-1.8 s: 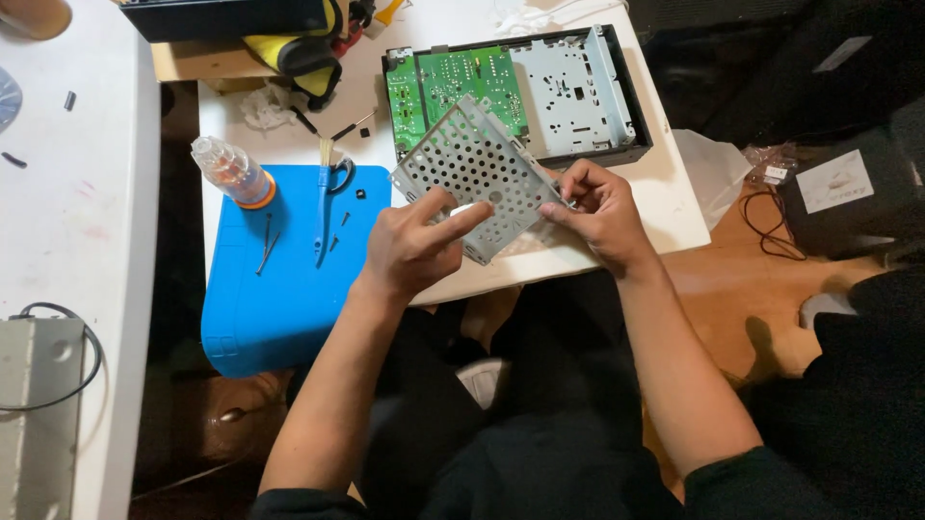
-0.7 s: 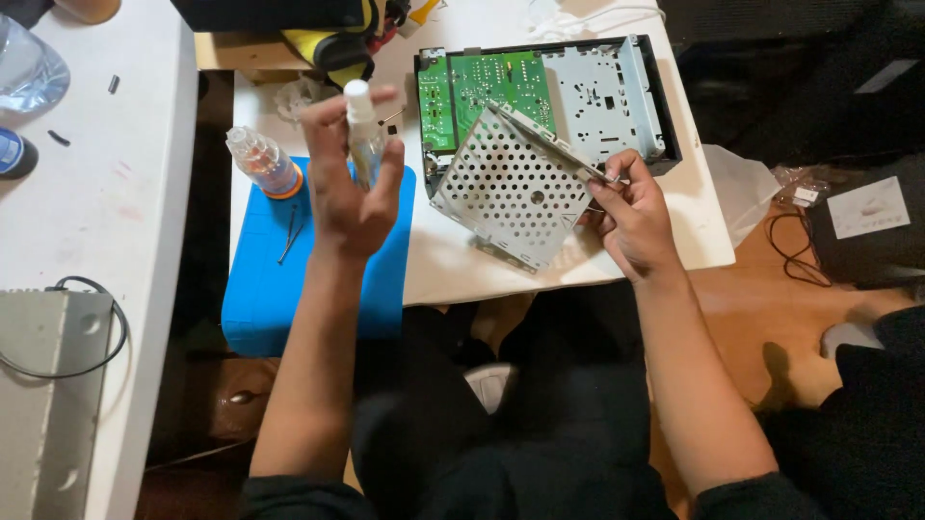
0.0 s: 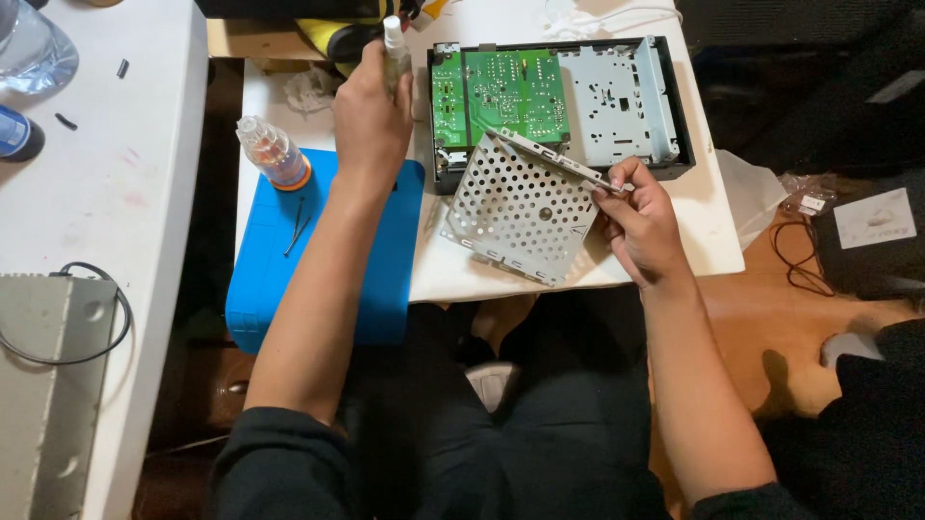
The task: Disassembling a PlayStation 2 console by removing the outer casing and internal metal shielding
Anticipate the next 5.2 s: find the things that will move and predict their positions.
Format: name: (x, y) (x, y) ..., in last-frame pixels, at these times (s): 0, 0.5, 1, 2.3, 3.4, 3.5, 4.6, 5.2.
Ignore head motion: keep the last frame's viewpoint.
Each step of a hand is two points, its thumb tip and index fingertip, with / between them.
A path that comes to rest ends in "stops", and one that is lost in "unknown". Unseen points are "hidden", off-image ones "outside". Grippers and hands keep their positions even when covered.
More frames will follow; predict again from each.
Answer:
perforated metal shield: (526, 205) (530, 190) (534, 187) (617, 121) (528, 178) (516, 186) (451, 225) (455, 240)
small clear spray bottle: (396, 61) (379, 76) stops
clean white tissue wad: hidden hidden hidden hidden (430, 91) (370, 157) (469, 231) (509, 221)
crumpled stained tissue: (308, 91) (308, 91) (300, 97) (333, 139) stops
left hand: (403, 78)/(388, 50) (328, 130)/(342, 97) (371, 129)/(352, 113) (570, 48)/(563, 47) (389, 88)/(396, 73) (339, 160)/(346, 150) (474, 247)/(467, 228) (505, 222)/(512, 214)
right hand: (598, 197)/(617, 189) (604, 187)/(627, 182) (608, 184)/(632, 179) (669, 186)/(683, 194) (613, 195)/(627, 191) (598, 198)/(612, 192) (507, 192)/(514, 181) (516, 214)/(514, 202)

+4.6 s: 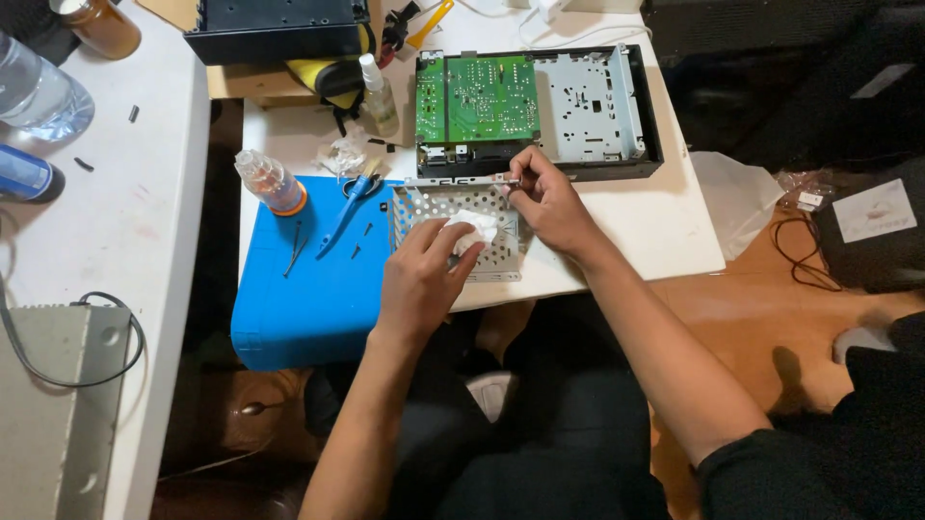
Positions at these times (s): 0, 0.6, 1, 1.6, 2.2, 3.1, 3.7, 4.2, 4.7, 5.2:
perforated metal shield: (457, 228) (461, 242) (457, 244) (460, 247) (464, 243) (466, 241) stops
clean white tissue wad: (473, 231) (511, 220) (512, 222) (501, 230) (496, 217) (514, 253) (502, 246) (508, 214) (509, 217) (496, 208)
left hand: (479, 246)/(471, 227) (507, 222)/(513, 214) (505, 231)/(510, 228) (501, 223)/(505, 220) (501, 223)/(502, 216) (511, 261)/(511, 256) (496, 248)/(496, 247) (499, 216)/(495, 214) (502, 209)/(502, 207) (487, 205)/(485, 204)
right hand: (508, 195)/(514, 183) (518, 214)/(515, 203) (515, 219)/(513, 205) (517, 215)/(512, 201) (520, 213)/(516, 198) (521, 209)/(517, 195) (524, 204)/(516, 192) stops

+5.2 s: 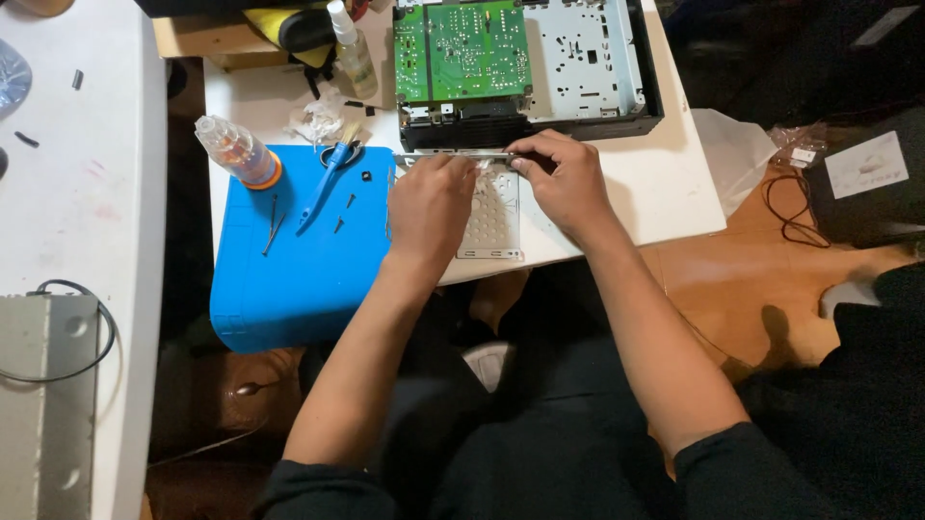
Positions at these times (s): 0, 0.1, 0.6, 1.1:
clean white tissue wad: (484, 173) (486, 181) (482, 199) (488, 220)
left hand: (474, 171)/(472, 170) (477, 179)/(475, 177) (475, 200)/(475, 202) (480, 221)/(481, 218)

